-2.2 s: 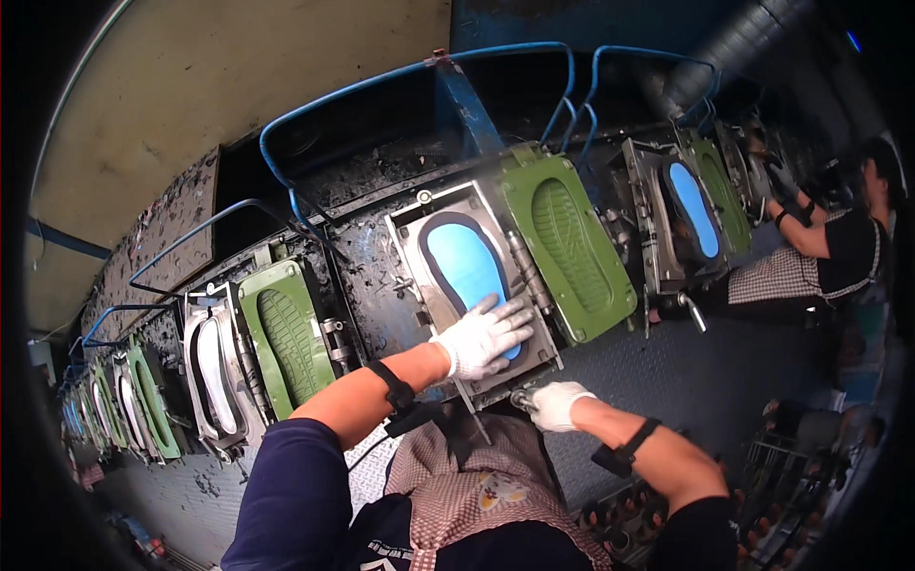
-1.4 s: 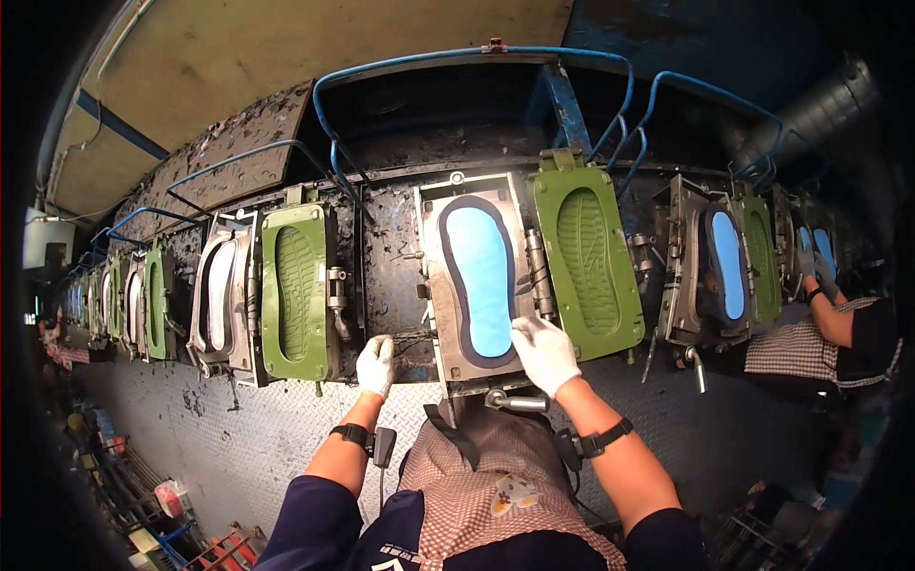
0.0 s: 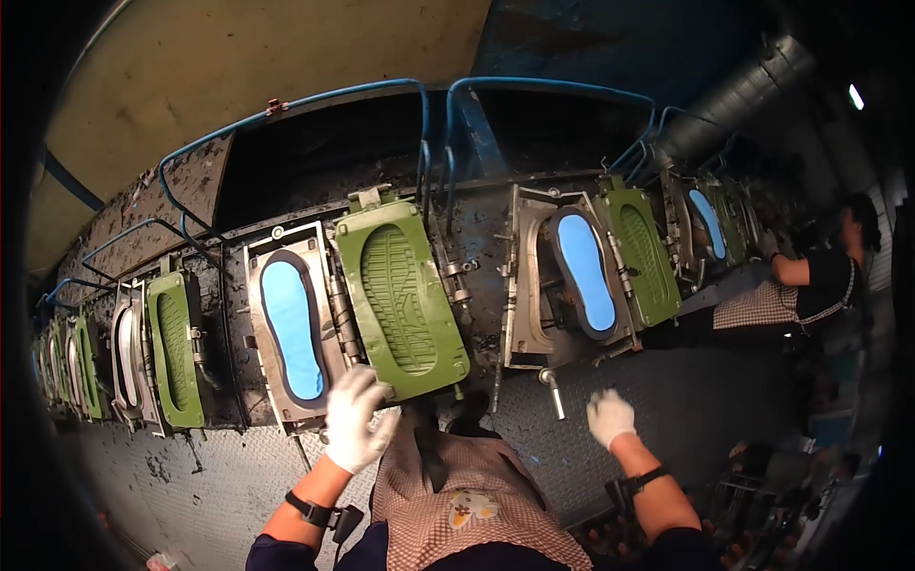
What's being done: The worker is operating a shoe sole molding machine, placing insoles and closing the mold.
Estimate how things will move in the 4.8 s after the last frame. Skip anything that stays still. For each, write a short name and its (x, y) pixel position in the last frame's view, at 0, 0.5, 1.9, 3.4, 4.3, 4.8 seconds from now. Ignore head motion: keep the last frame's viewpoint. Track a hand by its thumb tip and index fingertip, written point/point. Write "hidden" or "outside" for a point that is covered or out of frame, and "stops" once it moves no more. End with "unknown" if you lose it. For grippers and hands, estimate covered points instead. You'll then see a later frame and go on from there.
hinged metal mold frame: (528, 280) (522, 283) (580, 276) stops
metal mold clamp with lever handle: (552, 391) (552, 391) (552, 391) (611, 368) (621, 367) (621, 367)
left hand: (397, 416)/(388, 390) (552, 401)/(554, 385) (595, 332)/(590, 317) (462, 263)/(464, 268) (697, 310)/(688, 286) (681, 270)/(653, 256)
right hand: (581, 403)/(587, 396) (556, 250)/(561, 247) (600, 320)/(600, 312) (618, 377)/(614, 370) (691, 232)/(695, 224) (684, 211)/(681, 209)

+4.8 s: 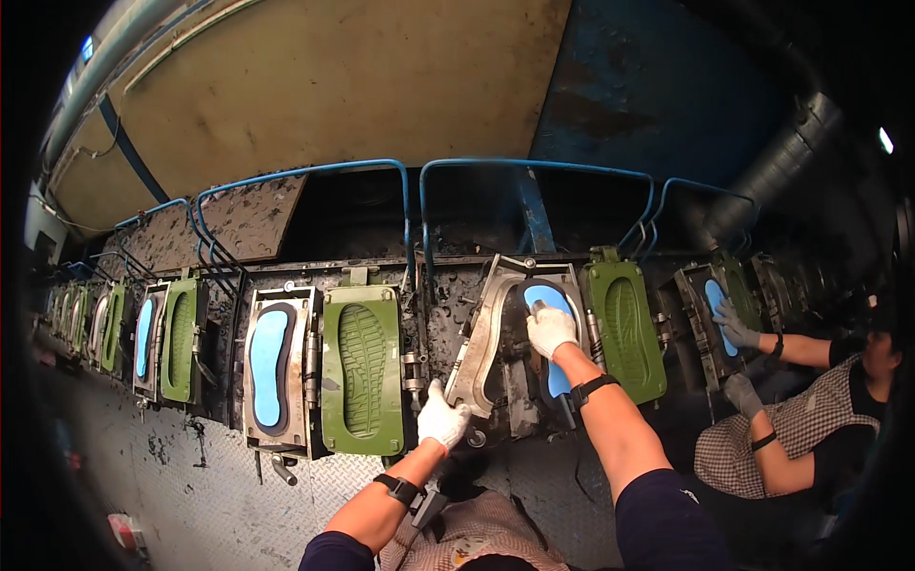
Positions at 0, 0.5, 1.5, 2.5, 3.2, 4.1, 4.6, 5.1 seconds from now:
hinged metal mold frame: (482, 341) (548, 351) stops
metal mold clamp with lever handle: (476, 438) (476, 438) (476, 438) (573, 441) stops
left hand: (471, 405)/(435, 377) (554, 415)/(499, 389) (557, 414)/(557, 395) (557, 374)/(562, 339) (444, 405)/(445, 408) (560, 401)/(559, 386) (557, 308)/(544, 295) (549, 307)/(538, 292)
right hand: (530, 318)/(538, 315) (543, 327)/(551, 301) (521, 313)/(526, 299) (571, 462)/(573, 453) (566, 384)/(568, 385) (563, 395)/(567, 398) (658, 482)/(660, 482) (570, 422)/(569, 419)

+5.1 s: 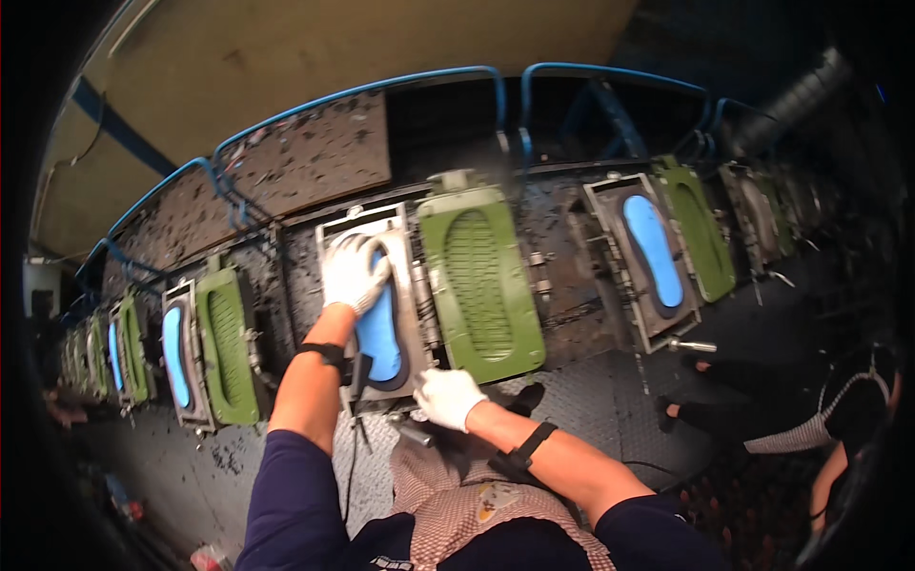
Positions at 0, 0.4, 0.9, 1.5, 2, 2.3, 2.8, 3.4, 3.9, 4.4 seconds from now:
metal mold clamp with lever handle: (688, 345) (688, 345) (675, 351) (670, 356) (675, 351) (682, 347) (676, 352) (688, 350) stops
left hand: (385, 260)/(376, 242) (387, 259)/(376, 248) (687, 300)/(693, 277) (680, 303)/(678, 268) (659, 226)/(644, 207) (658, 235)/(647, 209) (656, 316)/(652, 299) (562, 304)/(554, 296) (604, 300)/(591, 289) (596, 298)/(586, 279)
right hand: (419, 393)/(426, 388) (650, 439)/(652, 430) (674, 364)/(676, 354) (671, 373)/(669, 363) (676, 362)/(673, 356) (683, 355)/(679, 352) (681, 358)/(680, 353) (703, 379)/(701, 359) (697, 453)/(695, 454) (721, 402)/(721, 401)

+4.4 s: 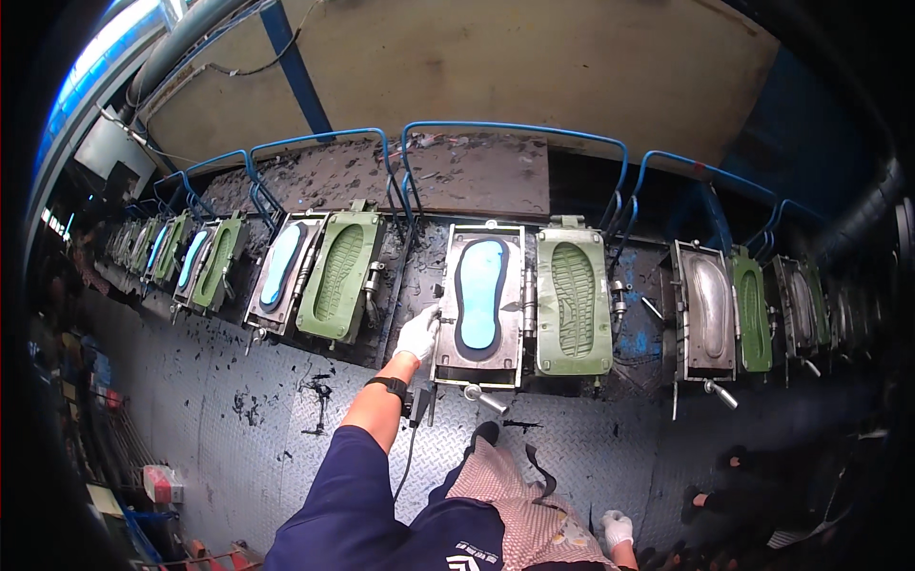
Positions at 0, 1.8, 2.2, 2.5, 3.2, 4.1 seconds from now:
left hand: (436, 322)/(436, 305) (520, 421)/(513, 427) (577, 429)/(569, 436) (596, 434)/(589, 442) (678, 487)/(670, 486) (644, 483)/(645, 481)
right hand: (604, 516)/(604, 515) (660, 502)/(658, 508) (644, 524)/(639, 525) (626, 562)/(616, 568) outside outside

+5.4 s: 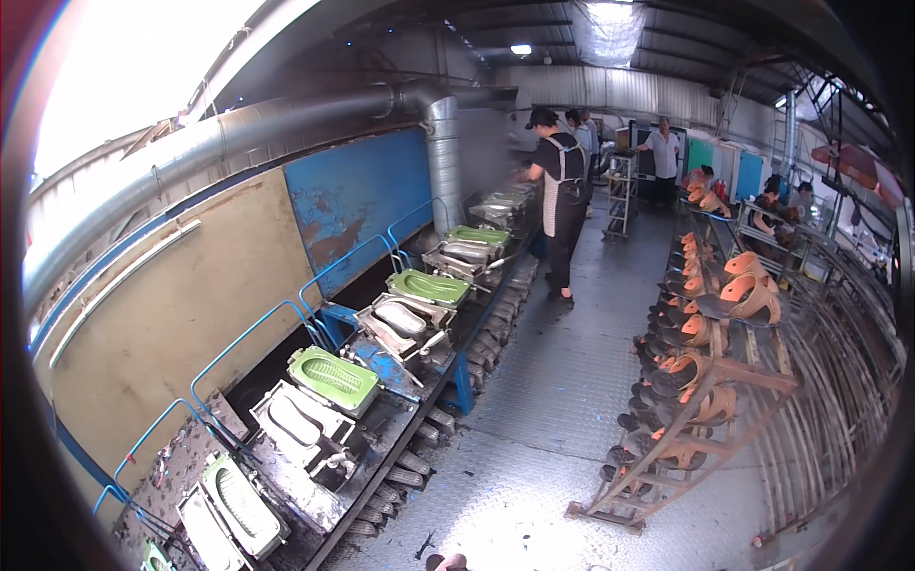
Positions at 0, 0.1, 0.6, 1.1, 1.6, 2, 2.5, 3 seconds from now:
left hand: outside outside (400, 554)/(404, 551) (405, 524)/(407, 522) (410, 504)/(411, 504) (417, 487)/(417, 487) (464, 412)/(464, 411) (497, 334)/(494, 340)
right hand: (557, 552)/(560, 552) (555, 546)/(558, 546) (554, 526)/(555, 525) (547, 506)/(550, 507) (547, 491)/(551, 492) (546, 469)/(550, 472) (565, 398)/(573, 401) (576, 375)/(576, 379)

